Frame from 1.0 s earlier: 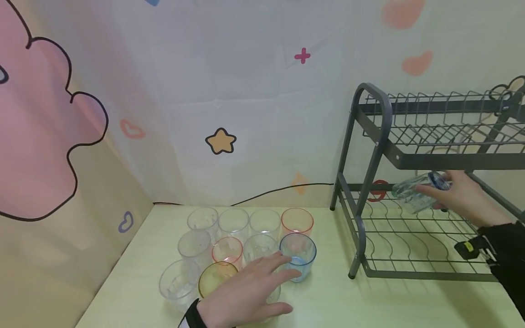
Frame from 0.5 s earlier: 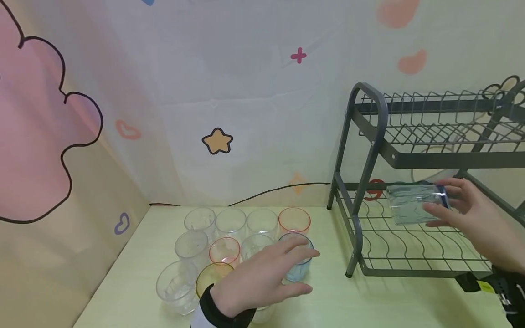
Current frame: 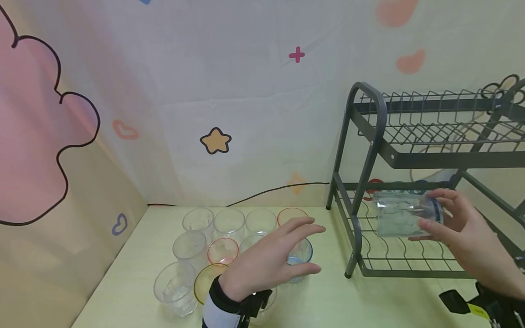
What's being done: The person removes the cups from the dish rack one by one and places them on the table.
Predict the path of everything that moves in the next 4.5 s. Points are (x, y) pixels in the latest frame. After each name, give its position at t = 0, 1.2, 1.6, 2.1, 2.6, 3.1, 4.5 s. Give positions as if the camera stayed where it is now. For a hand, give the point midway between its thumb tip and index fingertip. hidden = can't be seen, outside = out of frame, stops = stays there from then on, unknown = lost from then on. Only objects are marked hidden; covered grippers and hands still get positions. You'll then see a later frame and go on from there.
clear glass cup with blue rim: (408, 214) (356, 248) (341, 255) (328, 261) (317, 273) (309, 283) (304, 293)
left hand: (321, 244) (347, 247) (337, 254) (325, 258) (318, 266) (311, 275) (313, 289)
right hand: (414, 204) (373, 228) (360, 234) (361, 231) (358, 231) (360, 231) (353, 232)

